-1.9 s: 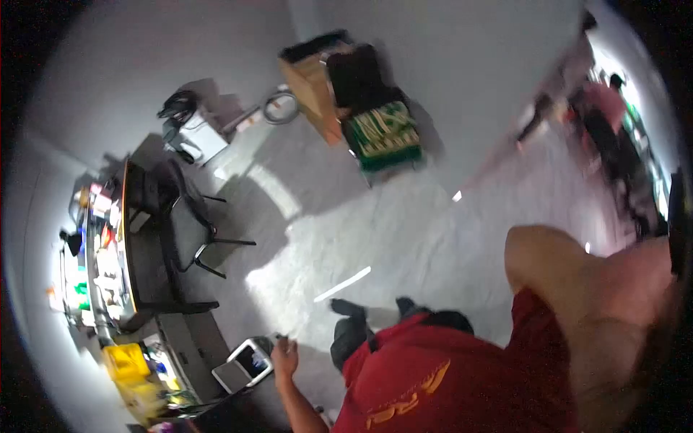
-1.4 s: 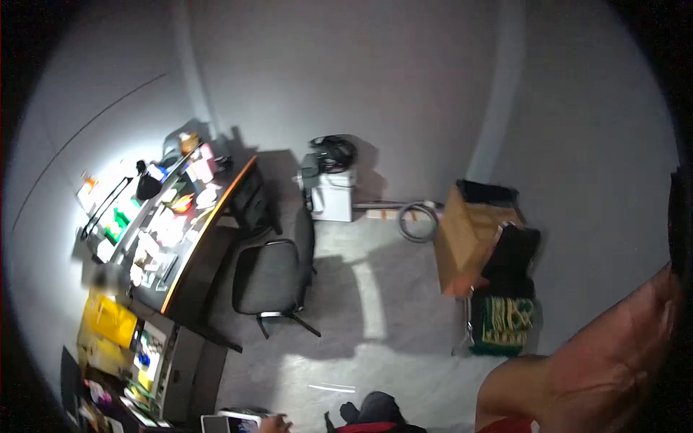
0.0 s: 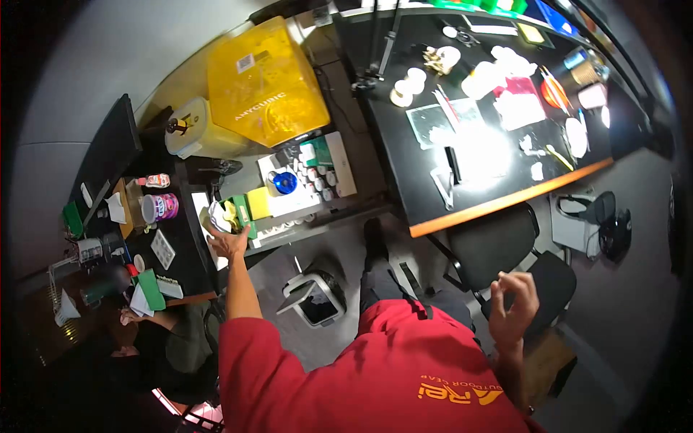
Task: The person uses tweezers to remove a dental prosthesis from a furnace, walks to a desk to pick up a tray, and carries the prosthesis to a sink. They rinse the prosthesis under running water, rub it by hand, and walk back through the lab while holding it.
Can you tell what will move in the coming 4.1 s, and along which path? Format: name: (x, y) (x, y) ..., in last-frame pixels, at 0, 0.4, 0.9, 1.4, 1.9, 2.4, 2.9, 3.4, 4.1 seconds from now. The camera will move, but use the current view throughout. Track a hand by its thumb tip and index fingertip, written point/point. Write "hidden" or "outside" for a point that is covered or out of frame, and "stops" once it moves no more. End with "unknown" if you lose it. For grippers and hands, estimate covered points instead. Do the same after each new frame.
light green plastic bin with dental models: (235, 216) (238, 216) (261, 231) (447, 186) (470, 181) (468, 171) (463, 159) (464, 168) (550, 45)
small pink and white dental prosthesis: hidden hidden hidden hidden hidden hidden (504, 193) (538, 210) (596, 184)
left hand: (247, 228)/(208, 226) (245, 221)/(214, 208) (267, 234)/(233, 214) (480, 207)/(461, 148) (483, 159)/(481, 114) (481, 150)/(482, 146) (480, 148)/(471, 136) (482, 157)/(477, 147) (559, 22)/(565, 30)
right hand: (497, 284)/(502, 277) (495, 243)/(498, 234) (495, 246)/(496, 237) (484, 220)/(487, 173) (506, 187)/(501, 164) (514, 169)/(503, 148) (510, 208)/(507, 194) (546, 221)/(547, 214) (602, 188)/(599, 184)

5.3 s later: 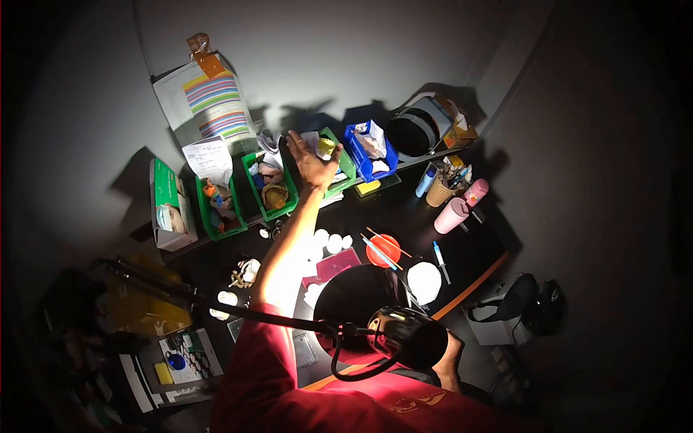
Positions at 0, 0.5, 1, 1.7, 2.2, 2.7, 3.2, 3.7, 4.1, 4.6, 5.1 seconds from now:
small pink and white dental prosthesis: hidden hidden (311, 420) outside outside outside hidden hidden hidden hidden hidden
left hand: (341, 147)/(289, 133) (328, 335)/(325, 317) (309, 423)/(309, 417) outside outside outside unknown
right hand: (434, 332)/(430, 329) (380, 351)/(376, 349) (320, 421)/(316, 419) outside unknown

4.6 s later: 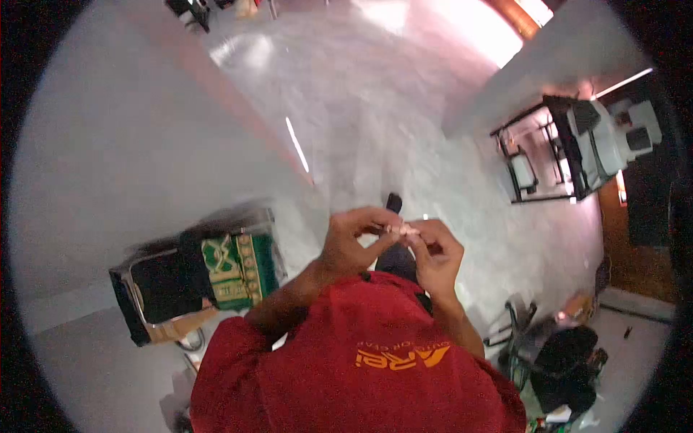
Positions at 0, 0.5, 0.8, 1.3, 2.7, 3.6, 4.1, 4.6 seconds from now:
small pink and white dental prosthesis: (402, 229) (415, 47) (344, 10) outside (109, 73) (79, 116) (68, 137) (60, 152)
dark gray door with handle and sign: hidden hidden (81, 242) (81, 242) (81, 242) (81, 242) (40, 182) (40, 197)
left hand: (396, 236)/(399, 224) (410, 46)/(409, 46) (339, 10)/(341, 12) outside (110, 73)/(114, 74) (75, 139)/(76, 140) (50, 167)/(47, 173) (50, 180)/(51, 185)
right hand: (410, 234)/(408, 228) (419, 50)/(417, 47) (348, 12)/(346, 11) outside (109, 71)/(109, 74) (78, 115)/(80, 117) (68, 135)/(69, 138) (59, 151)/(61, 152)

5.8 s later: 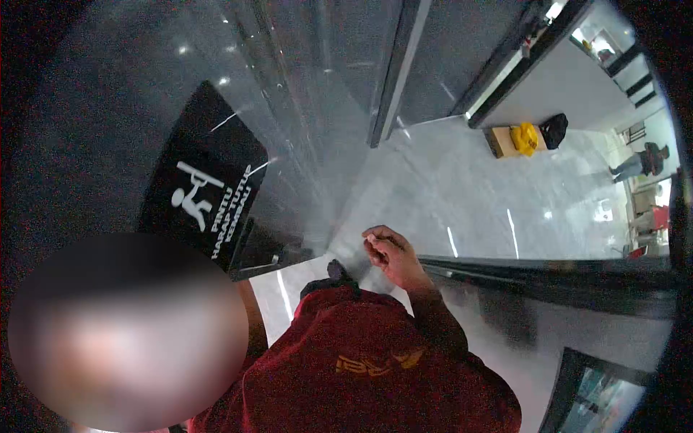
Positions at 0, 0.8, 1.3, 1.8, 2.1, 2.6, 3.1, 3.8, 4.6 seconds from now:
small pink and white dental prosthesis: (370, 237) (339, 130) (374, 99) (430, 100) hidden hidden hidden hidden (495, 114)
dark gray door with handle and sign: (254, 152) (216, 161) (228, 169) (278, 168) (307, 173) (341, 173) (384, 164) (418, 116) (406, 111)
left hand: (210, 240)/(217, 220) (205, 267)/(195, 257) (203, 286)/(190, 281) (312, 299)/(307, 325) (378, 262)/(385, 298) (462, 257)/(480, 270) (508, 221)/(525, 224) (520, 119)/(521, 130) (530, 138)/(532, 157)
right hand: (374, 238)/(367, 238) (341, 128)/(337, 134) (375, 95)/(370, 102) (430, 97)/(426, 103) (458, 104)/(453, 110) (468, 89)/(464, 94) (475, 91)/(469, 95) (486, 102)/(478, 104) (500, 113)/(495, 117)

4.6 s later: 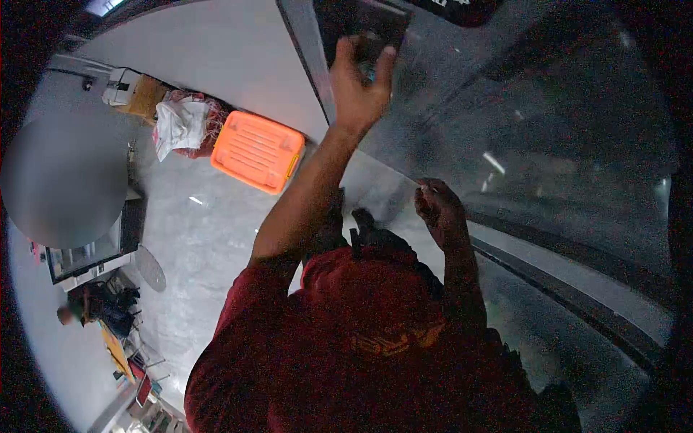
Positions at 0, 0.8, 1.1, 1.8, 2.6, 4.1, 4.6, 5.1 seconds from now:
small pink and white dental prosthesis: (423, 189) (442, 204) (414, 202) (196, 345) (184, 431) outside outside outside
dark gray door with handle and sign: (476, 97) (478, 113) (461, 97) (461, 97) (461, 97) hidden hidden hidden
left hand: (392, 53)/(370, 42) (382, 54)/(370, 50) (353, 112)/(340, 88) (209, 358)/(211, 352) (188, 432)/(185, 432) outside outside outside
right hand: (420, 196)/(419, 188) (446, 206)/(436, 199) (418, 199)/(406, 195) (191, 344)/(192, 343) (182, 432)/(186, 431) outside outside outside

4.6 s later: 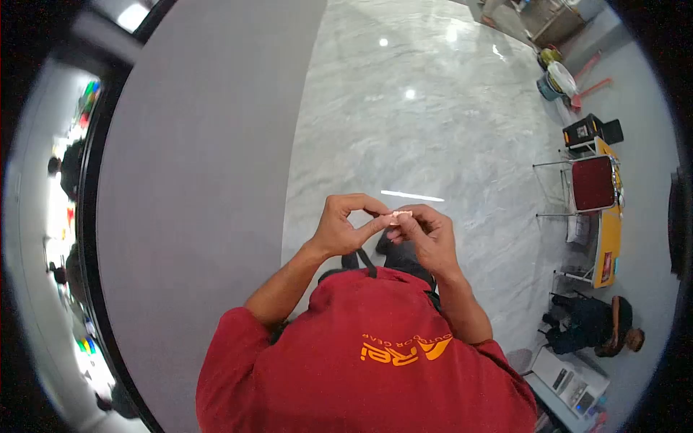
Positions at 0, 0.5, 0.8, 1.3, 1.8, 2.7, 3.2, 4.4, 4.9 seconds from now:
small pink and white dental prosthesis: (400, 216) (434, 26) outside outside outside outside outside outside outside
left hand: (387, 220)/(387, 215) (429, 30)/(428, 26) outside outside outside outside outside outside outside
right hand: (405, 213)/(394, 214) (439, 22)/(431, 25) outside outside outside outside outside outside outside

